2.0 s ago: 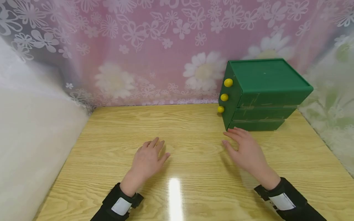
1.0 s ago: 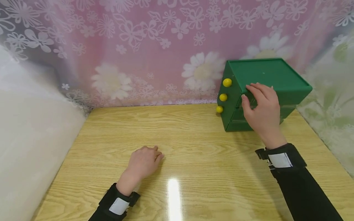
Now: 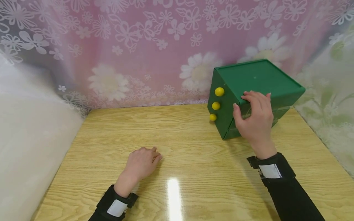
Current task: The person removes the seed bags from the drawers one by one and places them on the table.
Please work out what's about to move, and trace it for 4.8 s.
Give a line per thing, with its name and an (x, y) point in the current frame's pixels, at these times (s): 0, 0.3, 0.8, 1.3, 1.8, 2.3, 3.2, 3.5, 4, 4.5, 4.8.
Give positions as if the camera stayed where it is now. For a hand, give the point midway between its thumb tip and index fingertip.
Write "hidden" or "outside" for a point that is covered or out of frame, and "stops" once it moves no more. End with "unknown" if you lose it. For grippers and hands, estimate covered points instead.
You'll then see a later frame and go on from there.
green three-drawer cabinet: (252, 96) (248, 96) (242, 97) (234, 100) (223, 104) (210, 107) (208, 107) (205, 109) (196, 110) (193, 107) (192, 105)
green drawer with yellow knob: (225, 91) (222, 92) (219, 96) (214, 102) (207, 110) (202, 117) (201, 118) (200, 120) (195, 123) (193, 120) (192, 117)
left hand: (164, 156) (165, 155) (165, 155) (165, 155) (165, 156) (165, 157) (181, 106) (180, 110) (175, 117) (172, 115) (171, 113)
right hand: (241, 101) (240, 102) (239, 105) (238, 111) (235, 115) (234, 117) (233, 118) (230, 118) (224, 115) (220, 110) (219, 107)

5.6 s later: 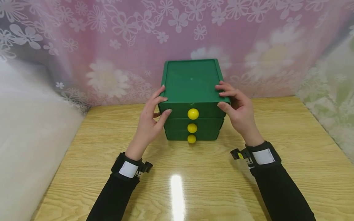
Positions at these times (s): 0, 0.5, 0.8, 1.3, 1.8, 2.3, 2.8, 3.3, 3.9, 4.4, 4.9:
green drawer with yellow knob: (193, 110) (192, 108) (192, 108) (192, 108) (192, 108) (192, 108) (192, 108) (192, 111) (193, 115) (193, 120) (193, 123)
left hand: (171, 105) (170, 102) (170, 103) (170, 102) (164, 98) stops
right hand: (222, 99) (220, 97) (220, 97) (220, 97) (215, 108) (192, 113) (192, 115) (192, 119) (192, 128) (193, 138) (193, 149)

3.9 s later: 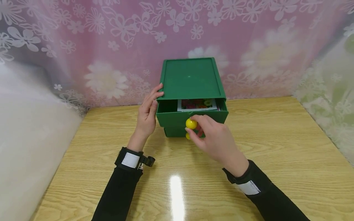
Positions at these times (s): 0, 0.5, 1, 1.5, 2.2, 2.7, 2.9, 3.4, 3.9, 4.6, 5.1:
green drawer with yellow knob: (192, 114) (192, 118) (192, 122) (194, 125) (194, 130) stops
white seed packet with red and yellow flowers: (197, 105) (197, 105) (197, 105) (197, 105) (197, 105) (197, 105) (197, 105) (197, 105) (197, 105) (200, 121) (201, 122)
left hand: (163, 97) (163, 97) (163, 97) (163, 97) (163, 97) (163, 96) (163, 96) (163, 97) (180, 117) (180, 124) (182, 123)
right hand: (191, 126) (192, 136) (192, 146) (194, 154) (195, 166) (195, 166) (200, 168) (231, 124) (218, 116) (216, 118) (215, 119)

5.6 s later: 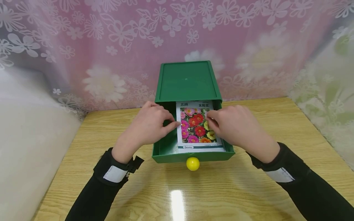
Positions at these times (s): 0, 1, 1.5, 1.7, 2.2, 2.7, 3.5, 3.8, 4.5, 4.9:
white seed packet with red and yellow flowers: (198, 126) (195, 127) (197, 126) (198, 125) (199, 121) (193, 132) (160, 132) (139, 125) (146, 133) (148, 135)
left hand: (178, 126) (176, 128) (176, 126) (177, 124) (178, 117) (172, 127) (142, 125) (126, 124) (141, 129) (145, 131)
right hand: (211, 121) (211, 121) (213, 118) (214, 119) (218, 116) (217, 133) (206, 153) stops

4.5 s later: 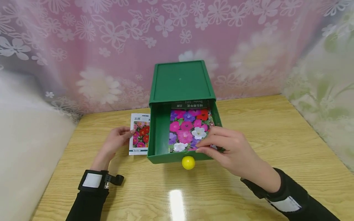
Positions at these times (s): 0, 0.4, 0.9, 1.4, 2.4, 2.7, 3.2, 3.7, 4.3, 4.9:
seed packet with pink and purple petunias: (190, 127) (190, 127) (190, 127) (190, 127) (185, 128) (185, 128) (182, 126) (183, 126) (174, 131) (132, 121)
left hand: (137, 130) (141, 132) (143, 132) (142, 119) (169, 129) (169, 132) (170, 125) (167, 125) unknown
right hand: (201, 152) (201, 152) (200, 152) (200, 134) (201, 131) (200, 131) (201, 126) (204, 126) (200, 144) (199, 155)

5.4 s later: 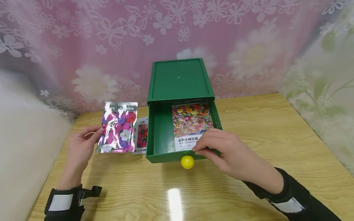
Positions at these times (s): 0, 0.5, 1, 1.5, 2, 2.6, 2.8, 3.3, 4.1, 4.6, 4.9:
seed packet with pink and purple petunias: (118, 128) (120, 135) stops
mixed wildflower seed packet: (192, 125) (192, 125) (192, 125) (192, 125) (189, 125) (188, 126) (188, 126) (185, 126) (186, 128) (173, 133) (153, 127)
left hand: (105, 128) (110, 135) (111, 138) (122, 130) (143, 125) (171, 127) (174, 129) (174, 129) (169, 125) (156, 130) (134, 123)
right hand: (199, 154) (199, 154) (199, 154) (198, 143) (189, 146) (201, 127) (203, 126) (198, 126) (203, 125) (197, 140) (194, 152)

